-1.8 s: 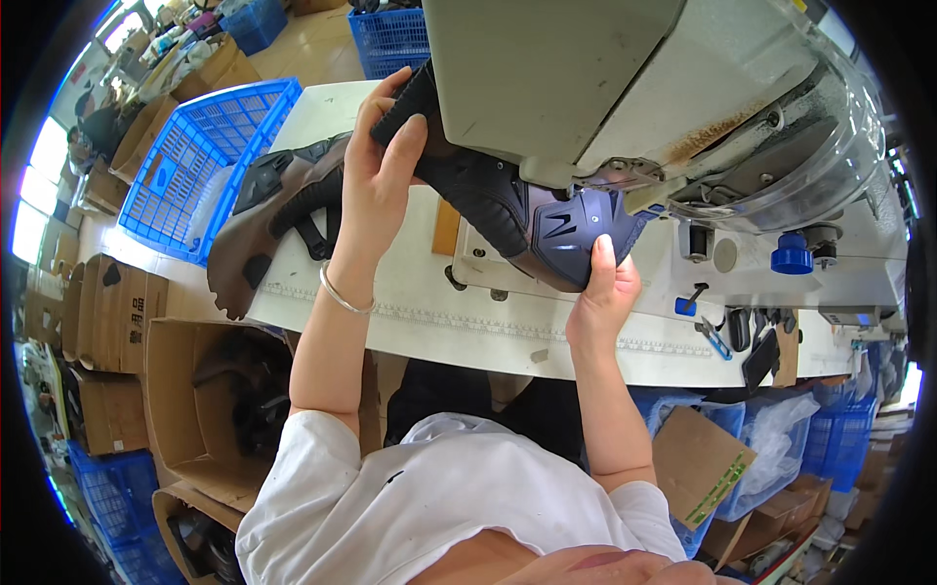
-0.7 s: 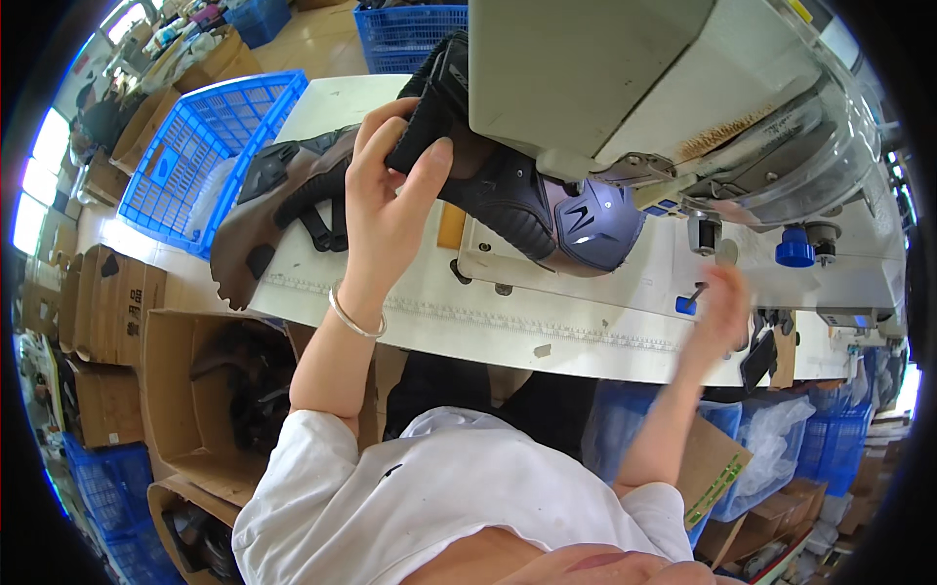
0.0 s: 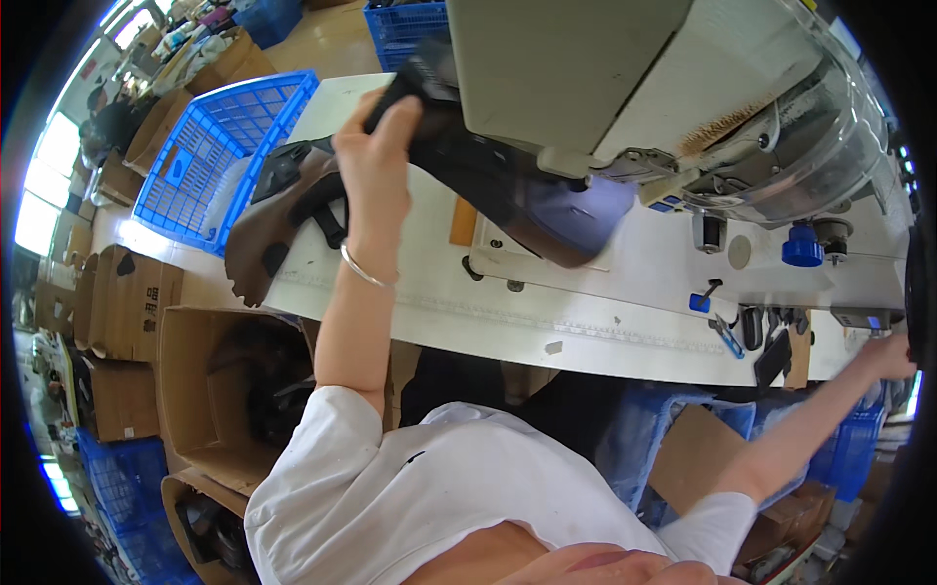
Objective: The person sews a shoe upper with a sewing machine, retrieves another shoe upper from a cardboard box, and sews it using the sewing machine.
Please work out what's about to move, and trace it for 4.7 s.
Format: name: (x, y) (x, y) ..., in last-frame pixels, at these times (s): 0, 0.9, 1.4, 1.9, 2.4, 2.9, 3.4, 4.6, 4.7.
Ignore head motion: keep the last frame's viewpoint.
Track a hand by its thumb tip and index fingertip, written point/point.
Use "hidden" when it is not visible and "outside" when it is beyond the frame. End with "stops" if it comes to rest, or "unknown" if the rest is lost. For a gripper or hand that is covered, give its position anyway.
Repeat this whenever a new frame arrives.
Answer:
brown and black boot upper: (498, 175) (462, 259) (467, 256) (469, 243) (471, 222) (481, 176) (475, 150) (416, 356) (430, 352)
left hand: (404, 102)/(416, 98) (367, 320)/(373, 317) (375, 313)/(377, 311) (457, 327)/(460, 307) (454, 283)/(476, 271) (456, 229)/(480, 193) (468, 186)/(486, 146) (448, 223)/(469, 260) (473, 212)/(483, 250)
right hand: (911, 313)/(912, 313) (573, 270)/(568, 247) (572, 264)/(564, 247) (556, 311)/(557, 281) (575, 280)/(569, 265) (571, 257)/(574, 244) (575, 280)/(575, 258) (496, 331)/(489, 297) (506, 323)/(501, 293)

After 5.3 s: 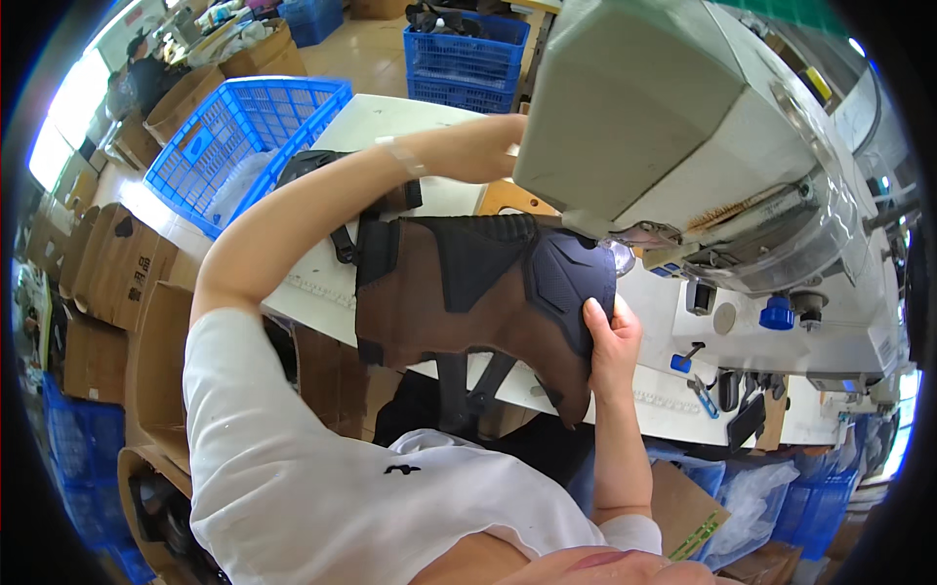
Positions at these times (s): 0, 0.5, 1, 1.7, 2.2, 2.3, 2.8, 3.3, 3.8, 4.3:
brown and black boot upper: (483, 292) (495, 262) (499, 248) (515, 226) (540, 234) (540, 231) (532, 225) (110, 289) (186, 525) hidden
brown and black boot upper: (325, 170) (325, 170) (325, 170) (325, 170) (325, 170) (325, 170) (325, 170) (325, 170) (325, 170) (319, 203)
left hand: (541, 176)/(548, 170) (404, 277)/(452, 256) (411, 246)/(454, 230) (420, 211)/(474, 173) (444, 159)/(498, 148) (449, 163)/(504, 147) (431, 211)/(460, 174) (107, 357)/(86, 338) (192, 512)/(189, 519) (276, 200)/(287, 215)
right hand: (592, 298)/(582, 285) (580, 298)/(572, 288) (544, 349)/(540, 349) (577, 290)/(566, 302) (587, 277)/(579, 277) (592, 274)/(586, 276) (640, 277)/(623, 283) (656, 247)/(636, 226) (659, 257)/(639, 235) (630, 286)/(624, 268)

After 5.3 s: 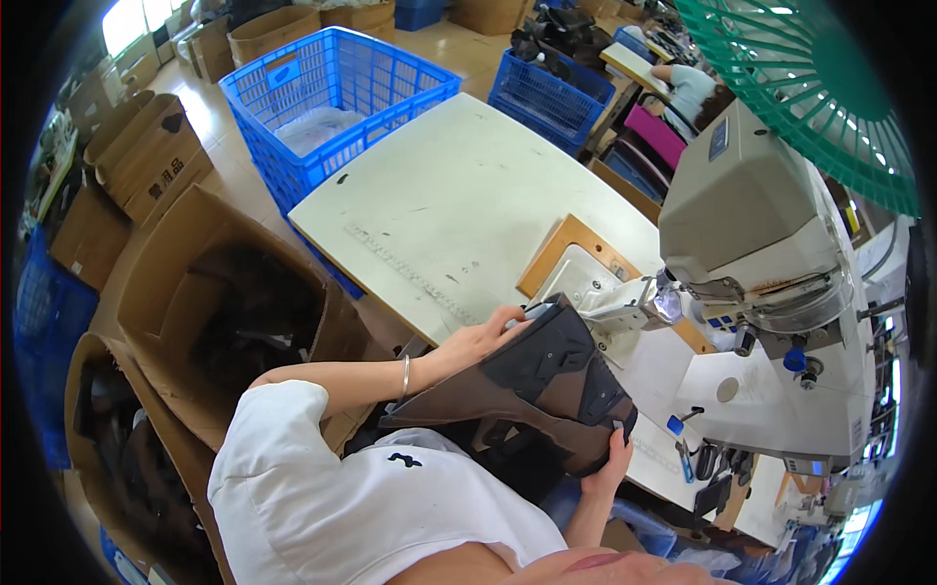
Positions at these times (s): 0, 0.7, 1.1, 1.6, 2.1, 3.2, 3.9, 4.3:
brown and black boot upper: (539, 388) (543, 387) (549, 387) (554, 393) (559, 389) (670, 388) (656, 342) (652, 343)
left hand: (513, 346)/(523, 330) (499, 375)/(523, 347) (533, 376)/(552, 355) (540, 377)/(551, 365) (546, 367)/(555, 368) (670, 347)/(673, 357) (611, 273)/(613, 295) (604, 296)/(602, 299)
right hand: (619, 428)/(617, 412) (629, 430)/(624, 414) (630, 433)/(625, 419) (635, 443)/(628, 428) (800, 503)/(804, 497) (730, 460)/(762, 442) (723, 384)/(755, 367) (714, 394)/(757, 372)

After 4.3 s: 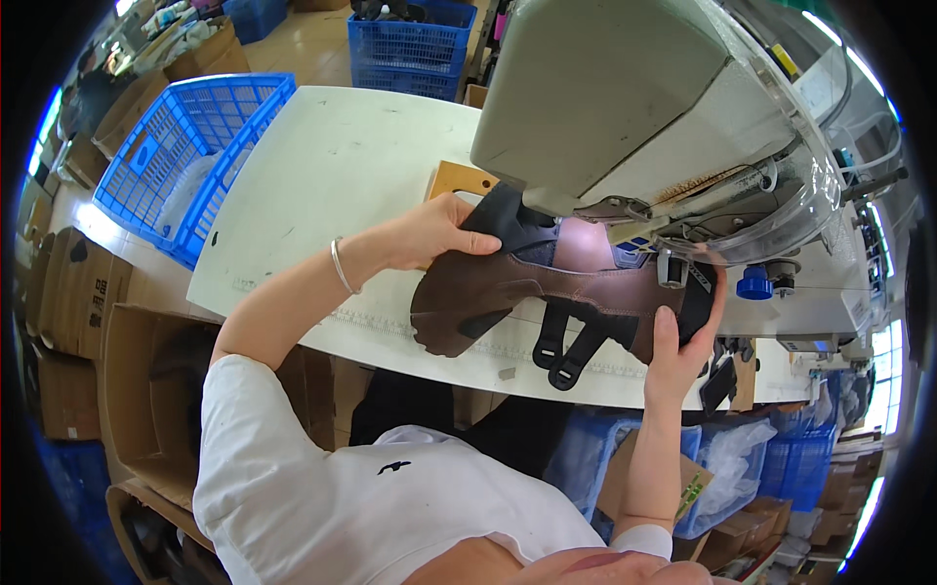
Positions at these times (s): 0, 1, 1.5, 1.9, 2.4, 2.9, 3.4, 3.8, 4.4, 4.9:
brown and black boot upper: (571, 275) (567, 271) (565, 269) (570, 265) (566, 265) (551, 263) stops
left hand: (497, 243)/(501, 242) (500, 223)/(511, 196) (502, 222)/(514, 196) (502, 230)/(508, 203) (498, 225)/(505, 206) (503, 212)/(519, 212) (502, 219)/(506, 195) (504, 220)/(505, 201) (515, 249)/(503, 263) (516, 248)/(510, 262)
right hand: (667, 311)/(714, 268) (660, 307)/(713, 274) (663, 301)/(709, 272) (669, 292)/(691, 267) (667, 290)/(687, 260) (616, 293)/(609, 261) (598, 286)/(590, 270) (605, 281)/(594, 261) (656, 267)/(643, 242) (643, 264)/(649, 250)

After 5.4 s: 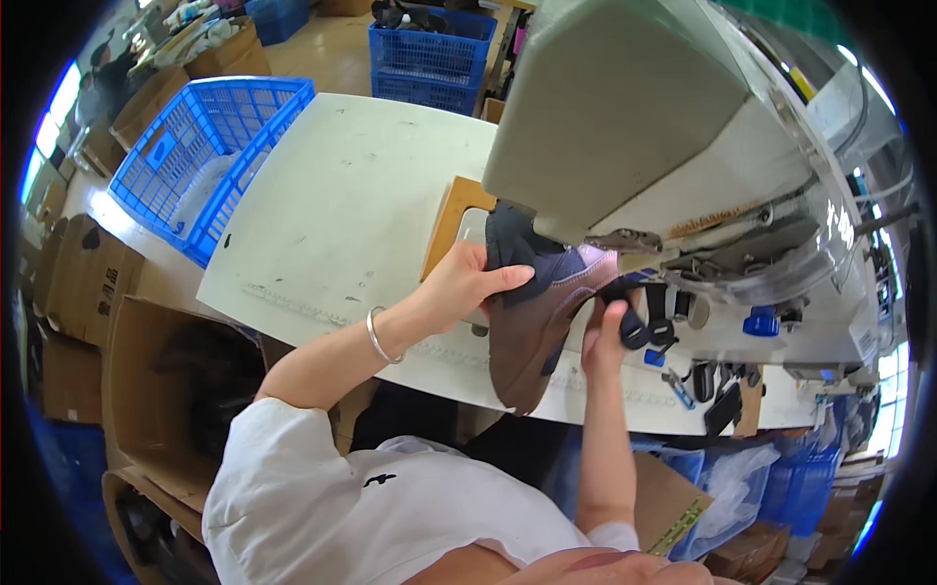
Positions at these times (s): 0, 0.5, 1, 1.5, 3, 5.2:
brown and black boot upper: (553, 285) (546, 292) (554, 295) (555, 293) (564, 284) (551, 246)
left hand: (534, 270)/(530, 287) (525, 278)/(495, 299) (539, 276)/(518, 307) (537, 272)/(519, 301) (541, 238)/(541, 259) (536, 216)/(535, 254)
right hand: (603, 306)/(601, 287) (604, 272)/(599, 257) (613, 260)/(580, 258) (616, 252)/(582, 253) (620, 245)/(609, 239) (609, 283)/(602, 260)

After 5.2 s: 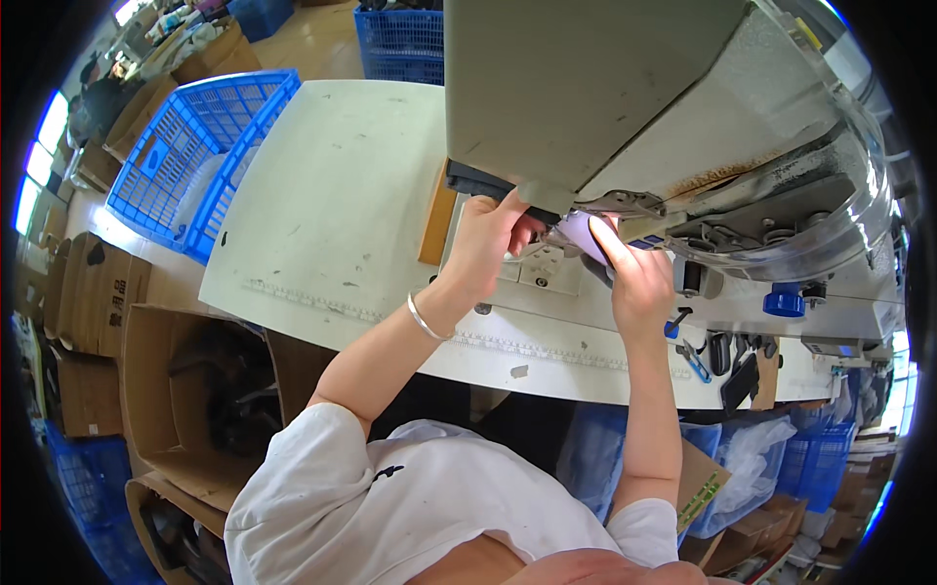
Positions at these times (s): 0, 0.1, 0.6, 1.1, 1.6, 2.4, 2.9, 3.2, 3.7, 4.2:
brown and black boot upper: (549, 215) (550, 216) (441, 251) (439, 277) (539, 323) (551, 319) (551, 317) (545, 314) (533, 316) (498, 302)
left hand: (530, 184)/(532, 225) (516, 203)/(508, 250) (390, 178)/(380, 132) (362, 249)/(369, 227) (506, 505)/(524, 429) (533, 471)/(550, 419) (535, 462)/(552, 406) (523, 449)/(544, 392) (459, 404)/(484, 358) (496, 427)/(489, 415)
right hand: (615, 252)/(605, 227) (620, 251)/(607, 231) (542, 275)/(531, 275) (536, 277)/(526, 292) (600, 237)/(605, 244) (600, 238)/(596, 222) (612, 231)/(605, 217) (607, 230)/(613, 222) (602, 239)/(603, 233) (605, 246)/(603, 236)

